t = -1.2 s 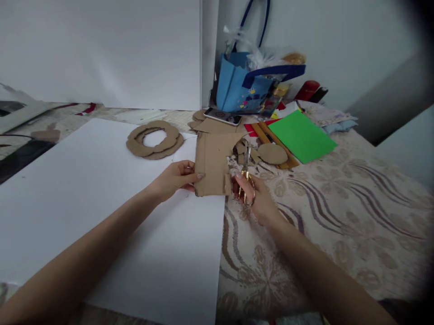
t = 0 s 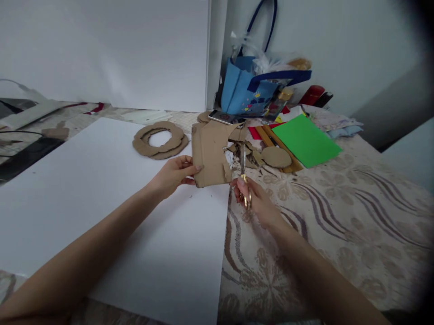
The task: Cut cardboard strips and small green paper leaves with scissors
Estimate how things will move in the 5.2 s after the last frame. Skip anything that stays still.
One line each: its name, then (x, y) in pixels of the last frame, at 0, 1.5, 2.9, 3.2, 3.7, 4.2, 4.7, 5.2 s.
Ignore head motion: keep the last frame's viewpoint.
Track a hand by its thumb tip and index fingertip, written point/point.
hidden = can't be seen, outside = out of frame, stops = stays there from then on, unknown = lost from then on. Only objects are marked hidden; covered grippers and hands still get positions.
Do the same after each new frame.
gold-handled scissors: (244, 178) (226, 188) (220, 185) (219, 186) (221, 185) (217, 186) (220, 186) hidden
notched cardboard sheet: (211, 153) (201, 145) (197, 151) (196, 152) (198, 152) (194, 154) (198, 157) (199, 158)
left hand: (203, 167)/(199, 166) (200, 159)/(194, 158) (207, 167)/(207, 172) (206, 166)/(206, 171) (209, 169)/(207, 177) (200, 158)/(202, 161) (206, 164)/(208, 166) (204, 164)/(206, 168)
right hand: (238, 179)/(231, 187) (228, 188)/(219, 206) (218, 184)/(219, 208) (216, 186)/(217, 208) (221, 181)/(215, 207) (213, 187)/(218, 209) (221, 182)/(214, 210) unknown

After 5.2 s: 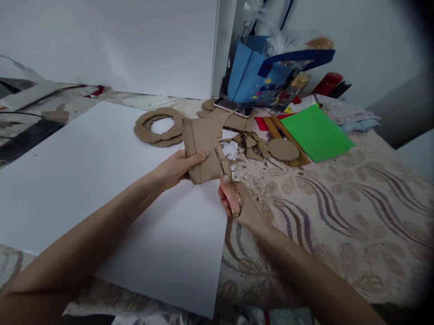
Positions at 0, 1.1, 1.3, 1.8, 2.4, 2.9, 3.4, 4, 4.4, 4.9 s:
gold-handled scissors: hidden (222, 175) (223, 175) (228, 176) (228, 175) (229, 173) (230, 177) (220, 179) (238, 176) (230, 175)
notched cardboard sheet: (203, 146) (203, 152) (204, 153) (209, 157) (209, 157) (209, 159) (211, 156) (199, 140) (191, 137) (207, 152)
left hand: (208, 152)/(209, 158) (207, 152)/(208, 157) (207, 153)/(209, 159) (214, 158)/(214, 164) (214, 159)/(214, 161) (215, 162)/(215, 165) (217, 164)/(219, 164) (203, 148)/(204, 150) (188, 145)/(192, 145) (199, 165)/(205, 163)

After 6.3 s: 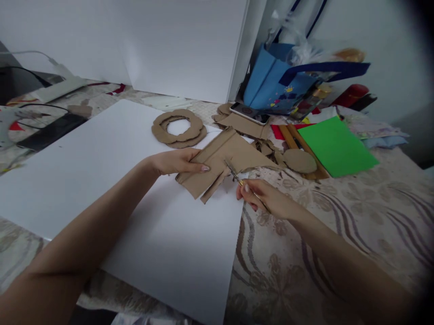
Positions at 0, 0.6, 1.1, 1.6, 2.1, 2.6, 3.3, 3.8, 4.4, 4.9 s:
gold-handled scissors: (240, 181) (271, 175) (259, 168) (260, 169) (261, 174) (253, 182) (247, 185) (244, 185) (263, 178) (261, 180)
notched cardboard sheet: (218, 158) (217, 140) (233, 155) (235, 156) (226, 145) (228, 159) (225, 162) (222, 161) (212, 138) (210, 145)
left hand: (209, 171)/(212, 170) (212, 153)/(214, 152) (230, 167)/(231, 165) (231, 168)/(225, 168) (221, 157)/(220, 157) (219, 169)/(222, 168) (216, 178)/(221, 178) (214, 175)/(219, 175) (210, 150)/(210, 147) (208, 159)/(205, 152)
right hand: (238, 187)/(239, 200) (256, 188)/(253, 194) (240, 174)/(242, 181) (243, 176)/(247, 186) (261, 187)/(251, 193) (264, 191)/(248, 207) (257, 191)/(244, 213) (245, 192)/(254, 207) (260, 187)/(252, 196) (252, 191)/(260, 193)

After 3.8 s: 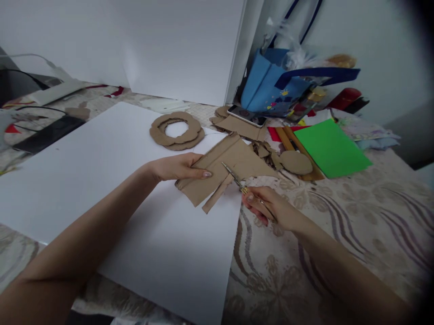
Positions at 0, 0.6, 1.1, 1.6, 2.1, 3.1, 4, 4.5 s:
gold-handled scissors: (241, 187) (259, 180) (258, 182) (260, 177) (247, 182) (247, 184) (247, 193) (244, 195)
notched cardboard sheet: (219, 163) (209, 141) (208, 148) (203, 150) stops
long cardboard strip: hidden (212, 193) (212, 193) (219, 186) (227, 184) (226, 180) (241, 172) (245, 176)
short cardboard strip: (245, 191) (245, 191) (245, 191) (248, 191) (234, 196) (230, 198) (228, 203) (228, 203)
left hand: (211, 178)/(216, 177) (207, 152)/(208, 149) (206, 161)/(203, 154) (228, 186)/(218, 186) (230, 181)/(225, 183) (228, 183)/(223, 178) (234, 180)/(229, 178) (238, 186)/(230, 183)
right hand: (242, 194)/(251, 209) (257, 188)/(250, 197) (249, 193)/(257, 194) (245, 189)/(251, 196) (233, 194)/(237, 200) (234, 193)/(238, 204) (244, 204)/(244, 214) (243, 203)/(238, 213)

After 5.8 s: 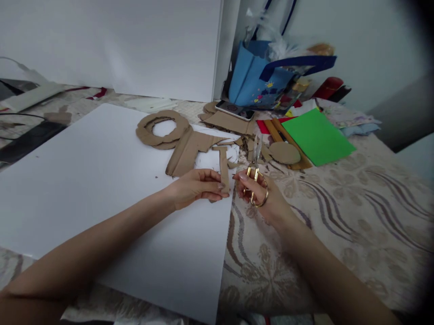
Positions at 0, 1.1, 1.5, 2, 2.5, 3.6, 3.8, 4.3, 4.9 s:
gold-handled scissors: (254, 168) (243, 176) (241, 176) (244, 177) (244, 178) (230, 189) stops
long cardboard strip: (224, 169) (222, 172) (216, 172) (227, 166) (226, 168) (211, 149) stops
left hand: (226, 188)/(222, 183) (225, 177)/(222, 181) (224, 177)/(221, 178) (225, 176)/(222, 183) (228, 184)/(222, 189) (221, 171)/(214, 173) (220, 170)/(214, 172) (222, 173)/(215, 174) (224, 177)/(216, 176)
right hand: (240, 175)/(237, 179) (229, 187)/(232, 196) (230, 185)/(230, 197) (226, 190)/(230, 196) (227, 192)/(230, 197) (223, 198)/(223, 203) stops

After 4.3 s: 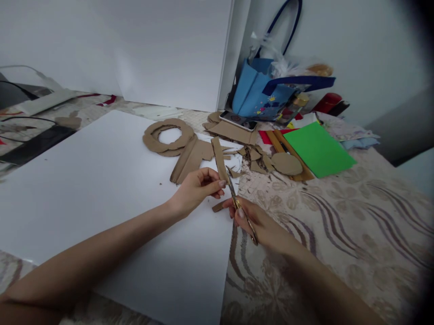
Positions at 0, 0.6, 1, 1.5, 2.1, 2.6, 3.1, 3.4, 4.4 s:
long cardboard strip: (220, 160) (220, 161) (219, 163) (220, 163) (218, 163) (223, 170) (223, 170) (223, 171) (219, 172)
left hand: (228, 183)/(220, 183) (229, 187)/(221, 185) (229, 189)/(221, 187) (229, 188)/(221, 188) (226, 178)/(219, 182) (230, 185)/(222, 190) (229, 184)/(222, 189) (229, 184)/(222, 189) (223, 172)/(217, 180)
right hand: (231, 209)/(223, 211) (231, 210)/(224, 211) (235, 208)/(227, 217) (235, 210)/(230, 223) (223, 210)/(224, 222) (231, 207)/(227, 222) (230, 207)/(226, 218) (232, 206)/(228, 223) (220, 208)/(223, 222)

